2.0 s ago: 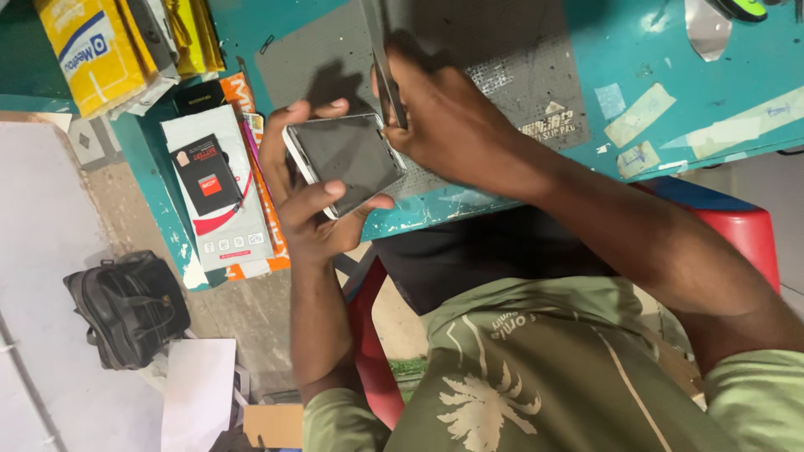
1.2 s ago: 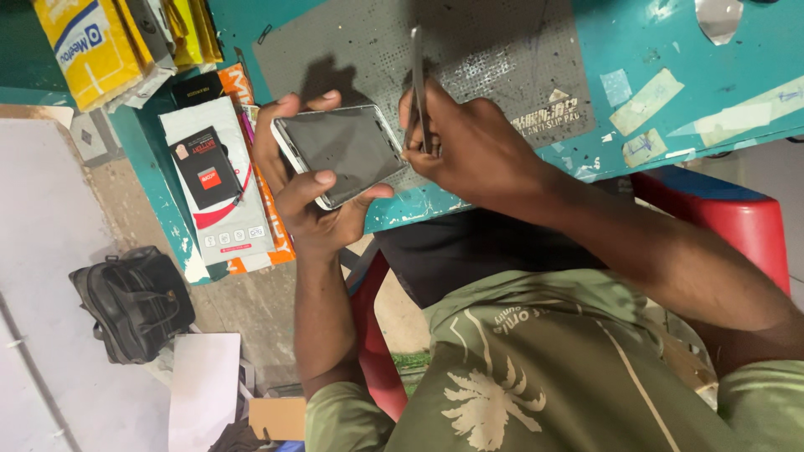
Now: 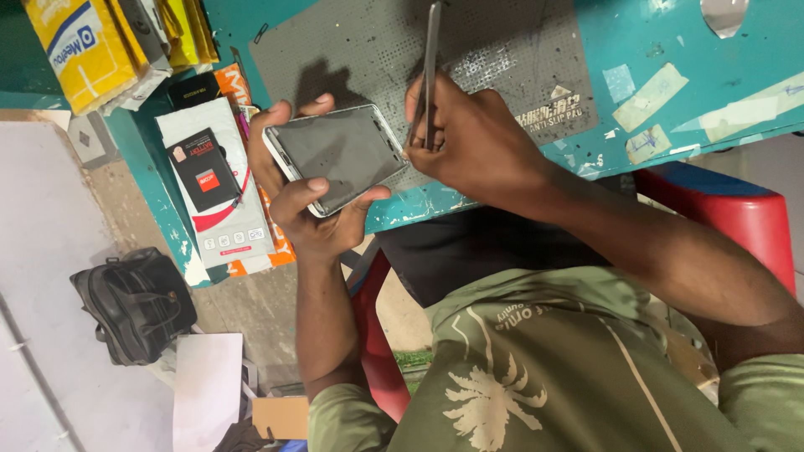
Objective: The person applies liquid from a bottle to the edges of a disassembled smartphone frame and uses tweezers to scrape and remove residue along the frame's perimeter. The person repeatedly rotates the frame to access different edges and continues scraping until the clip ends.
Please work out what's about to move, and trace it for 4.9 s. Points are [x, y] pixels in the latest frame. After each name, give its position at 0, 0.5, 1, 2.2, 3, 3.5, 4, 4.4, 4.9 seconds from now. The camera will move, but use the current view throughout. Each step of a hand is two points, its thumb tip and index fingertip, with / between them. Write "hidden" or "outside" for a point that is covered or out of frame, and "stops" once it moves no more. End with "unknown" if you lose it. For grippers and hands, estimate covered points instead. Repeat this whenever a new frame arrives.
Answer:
white smartphone frame: [337, 157] [337, 158] [331, 186] [324, 213] [309, 217] [304, 214] [293, 222] stops
metal tweezers: [428, 78] [419, 75] [463, 50] [447, 63] stops
green and black toothbrush: hidden hidden hidden [421, 156] [424, 152] [443, 277] [446, 275] [458, 255] [430, 296]
left hand: [393, 195]/[319, 171] [399, 195]/[327, 180] [391, 218]/[260, 245] [263, 213]/[302, 122] [258, 229]/[286, 135] [259, 230]/[266, 144] [258, 254]/[249, 162] [254, 259]/[241, 167] [253, 258]/[238, 177]
right hand: [411, 150]/[415, 110] [408, 146]/[412, 109] [450, 134]/[457, 65] [396, 160]/[342, 159] [413, 162]/[358, 175] [423, 295]/[389, 287] [415, 281]/[391, 276] [423, 249]/[404, 245] [403, 292]/[381, 284]

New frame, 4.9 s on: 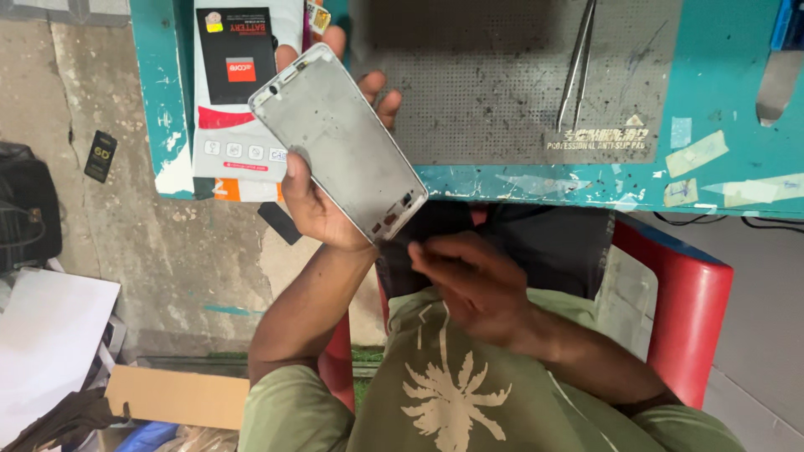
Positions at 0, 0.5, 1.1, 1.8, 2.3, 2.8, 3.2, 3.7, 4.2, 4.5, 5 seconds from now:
white smartphone frame: [339, 143] [399, 147] [423, 156] [403, 156] [394, 121] [409, 170] [421, 189] [440, 201] [428, 211] [423, 207] [422, 196]
green and black toothbrush: [465, 266] [573, 99] [595, 81] [555, 179] [711, 66] outside stops
left hand: [288, 157]/[288, 57] [337, 120]/[415, 66] [375, 131]/[435, 62] [355, 113]/[421, 60] [345, 150]/[319, 35] [396, 202]/[322, 98] [287, 192]/[365, 119] [417, 217]/[423, 83] [387, 296]/[417, 91] [386, 321]/[404, 88] [413, 177]/[399, 92]
right hand: [423, 259]/[416, 241] [512, 91]/[485, 82] [555, 84]/[520, 65] [492, 198]/[475, 181] [693, 35]/outside [471, 212]/[551, 31] [495, 223]/[546, 5] [511, 202]/outside [509, 179]/outside outside outside

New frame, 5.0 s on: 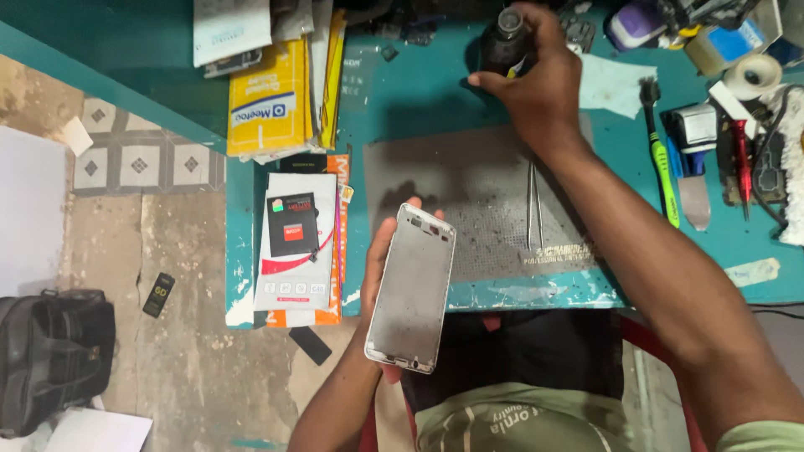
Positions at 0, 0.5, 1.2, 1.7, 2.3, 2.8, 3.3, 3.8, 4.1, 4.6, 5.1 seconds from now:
white smartphone frame: [412, 289] [416, 302] [423, 304] [424, 302] [422, 299] [418, 293] [417, 288] [412, 281] [412, 277] [407, 268] [400, 260]
black bottle with needle tip: [506, 45] [508, 149] [519, 152] [522, 152] [517, 159] [512, 165] [509, 170] [506, 175] [507, 179] [500, 182] [498, 189]
left hand: [404, 275]/[391, 221] [391, 381]/[384, 249] [411, 406]/[392, 248] [416, 407]/[394, 250] [413, 390]/[389, 250] [420, 395]/[383, 245] [422, 393]/[381, 239] [419, 383]/[374, 235] [430, 364]/[375, 228] [423, 361]/[367, 224] [430, 362]/[356, 216]
right hand: [467, 77]/[509, 6] [510, 164]/[487, 154] [492, 177]/[488, 176] [493, 179]/[488, 179] [494, 182]/[480, 186] [491, 186]/[478, 193] [489, 192]/[473, 201] [486, 206]/[473, 212] [486, 210]/[475, 216] [483, 212]/[468, 220] [487, 219]/[468, 226]

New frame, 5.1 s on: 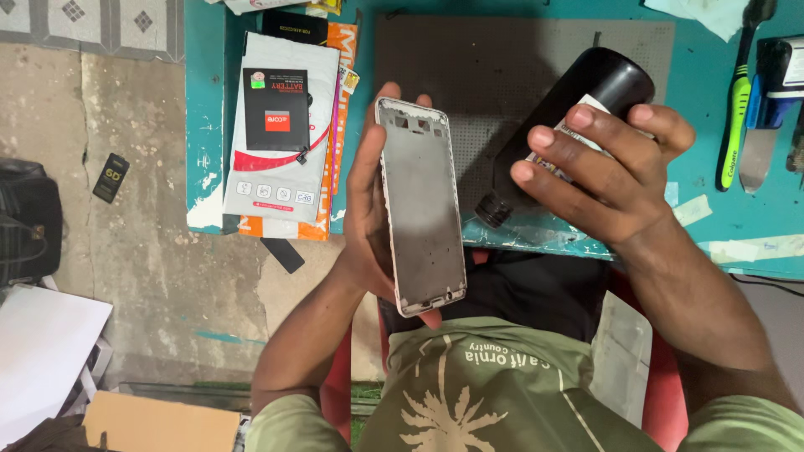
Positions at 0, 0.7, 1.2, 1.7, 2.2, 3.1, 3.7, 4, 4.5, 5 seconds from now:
white smartphone frame: [421, 206] [419, 198] [417, 193] [407, 209] [418, 204] [398, 186] [467, 176] [478, 179] [465, 170] [464, 171]
metal tweezers: hidden hidden hidden hidden hidden hidden [574, 142] [574, 142] [574, 142] [614, 96]
black bottle with needle tip: [572, 129] [565, 133] [559, 139] [565, 140] [580, 139] [588, 135] outside outside outside hidden
left hand: [437, 327]/[372, 138] [442, 313]/[372, 125] [444, 309]/[365, 126] [461, 319]/[354, 158] [468, 331]/[372, 141] [462, 310]/[322, 132] [489, 260]/[450, 100] [492, 262]/[475, 104] [475, 260]/[465, 102] [467, 257]/[477, 104]
right hand: [533, 164]/[509, 171] [524, 165]/[508, 176] [523, 167]/[502, 185] [531, 165]/[511, 184] [543, 169]/[538, 182] [561, 157]/[567, 162] outside outside [541, 153]/[593, 166] [601, 142]/[631, 93]

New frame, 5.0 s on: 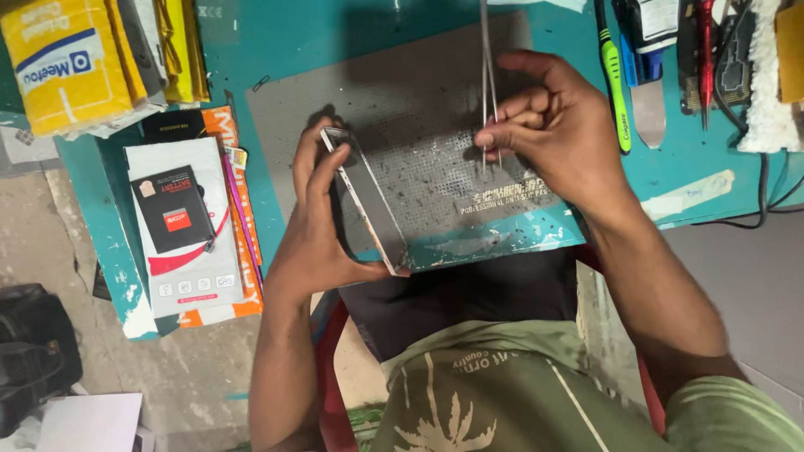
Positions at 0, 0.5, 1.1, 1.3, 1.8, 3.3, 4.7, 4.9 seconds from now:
white smartphone frame: [366, 201] [364, 198] [366, 197] [364, 196] [363, 201] [362, 202] [345, 189] [345, 189]
metal tweezers: [489, 82] [416, 65] [384, 58] [381, 63] [383, 72] [386, 89] [378, 116] [408, 157]
left hand: [406, 272]/[343, 145] [404, 274]/[338, 143] [402, 283]/[342, 144] [403, 281]/[342, 142] [403, 283]/[339, 148] [402, 278]/[338, 151] [404, 261]/[309, 143] [403, 261]/[310, 146]
right hand: [492, 129]/[505, 72] [400, 116]/[421, 43] [357, 111]/[370, 75] [358, 115]/[370, 76] [357, 115]/[373, 82] [365, 144]/[375, 105] [354, 171]/[364, 135] [384, 214]/[393, 181]

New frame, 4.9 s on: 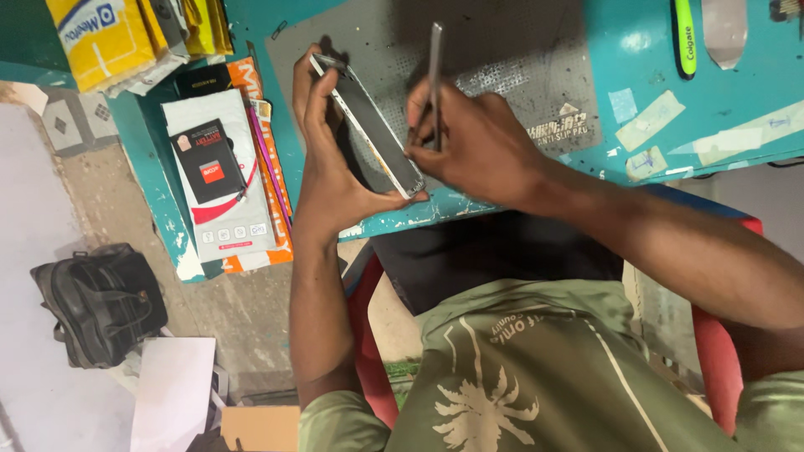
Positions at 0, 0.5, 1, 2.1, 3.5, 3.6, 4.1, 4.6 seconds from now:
metal tweezers: [433, 88] [457, 114] [491, 90] [466, 88] [474, 114] [470, 110] [457, 87] [431, 59]
right hand: [411, 153]/[419, 115] [432, 176]/[441, 140] [447, 148]/[455, 124] [436, 146]/[447, 109] [434, 160]/[456, 125] [434, 157]/[453, 123] [419, 134]/[430, 107] [410, 116]/[418, 78]

